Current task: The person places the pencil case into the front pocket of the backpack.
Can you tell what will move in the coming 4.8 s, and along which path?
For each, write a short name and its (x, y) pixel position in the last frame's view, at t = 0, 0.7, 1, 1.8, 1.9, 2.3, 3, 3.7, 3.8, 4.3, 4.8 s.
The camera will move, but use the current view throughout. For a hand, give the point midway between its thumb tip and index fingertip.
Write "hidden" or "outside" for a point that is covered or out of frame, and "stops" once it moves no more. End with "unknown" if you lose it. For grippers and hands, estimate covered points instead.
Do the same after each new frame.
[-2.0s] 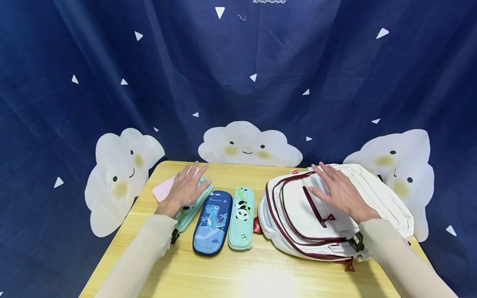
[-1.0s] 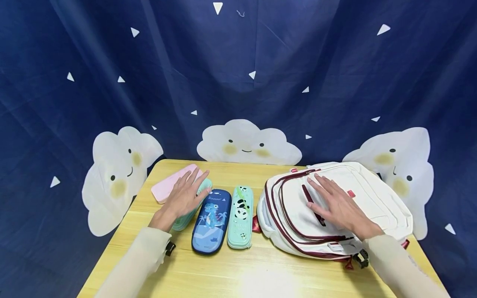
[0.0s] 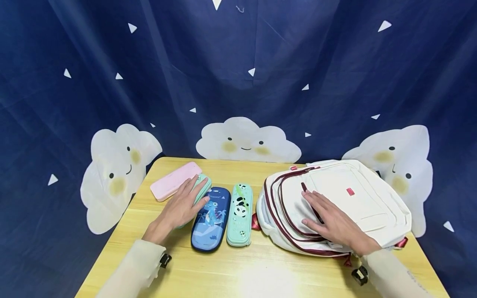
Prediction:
left hand: (205, 189) (206, 198) (207, 201) (207, 212) (208, 213) (211, 222) unknown
right hand: (304, 208) (299, 220) (297, 223) (296, 223) (296, 224) (296, 226) (297, 224) (296, 224) (295, 225) (297, 227) (298, 222)

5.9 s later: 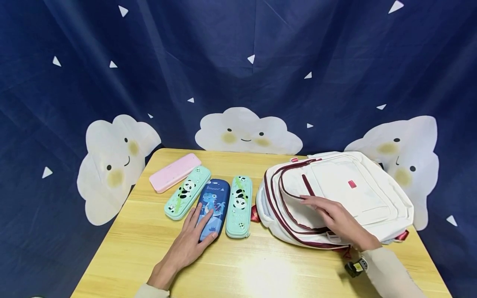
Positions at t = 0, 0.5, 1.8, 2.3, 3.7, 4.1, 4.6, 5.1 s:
right hand: (308, 206) (319, 199) (335, 199) (345, 198) (349, 197) (343, 200) (338, 196) (334, 193)

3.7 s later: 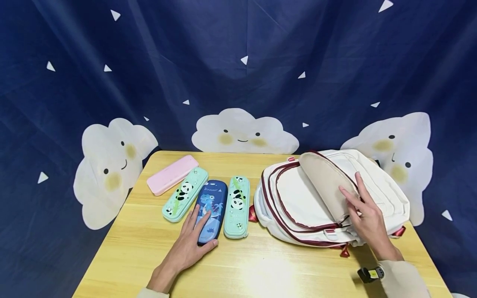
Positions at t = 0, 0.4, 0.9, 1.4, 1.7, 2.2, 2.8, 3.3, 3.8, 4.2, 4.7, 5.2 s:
blue dinosaur pencil case: (211, 211) (211, 211) (211, 211) (210, 211) (210, 210) (207, 209) (203, 206) (206, 202) (219, 202) (235, 202) (256, 204) (271, 205)
right hand: (345, 195) (340, 198) (334, 194) (330, 191) (332, 190) (333, 189) (332, 190) (330, 192) stops

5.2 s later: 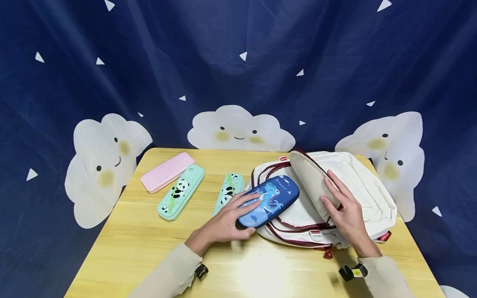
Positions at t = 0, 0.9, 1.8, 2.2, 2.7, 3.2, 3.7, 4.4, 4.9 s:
blue dinosaur pencil case: (268, 203) (281, 206) (294, 208) (297, 210) (296, 211) (297, 211) (300, 210) stops
left hand: (257, 217) (271, 217) (286, 219) (290, 221) (288, 221) (283, 222) (288, 219) (300, 217) (292, 214)

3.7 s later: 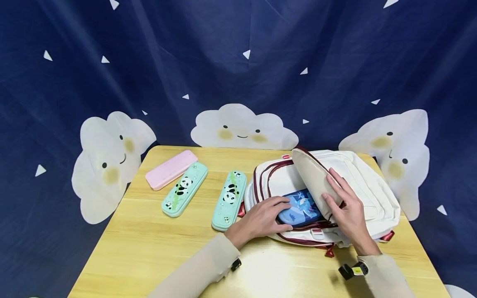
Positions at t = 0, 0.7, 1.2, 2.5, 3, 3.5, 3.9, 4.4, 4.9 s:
left hand: (291, 217) (303, 215) (295, 212) (301, 209) (301, 208) (297, 208) (288, 210) (265, 207) (238, 210)

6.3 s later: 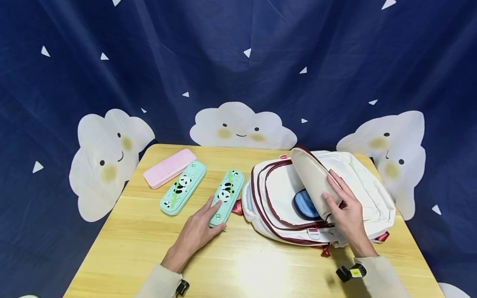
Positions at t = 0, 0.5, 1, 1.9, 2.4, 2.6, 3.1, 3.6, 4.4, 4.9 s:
mint green panda pencil case: (226, 198) (225, 198) (223, 196) (222, 190) (226, 189) (229, 187) (239, 184) (247, 183) (259, 181) (265, 181)
left hand: (221, 214) (217, 213) (213, 211) (210, 205) (213, 203) (216, 201) (226, 198) (232, 196) (244, 194) (251, 193)

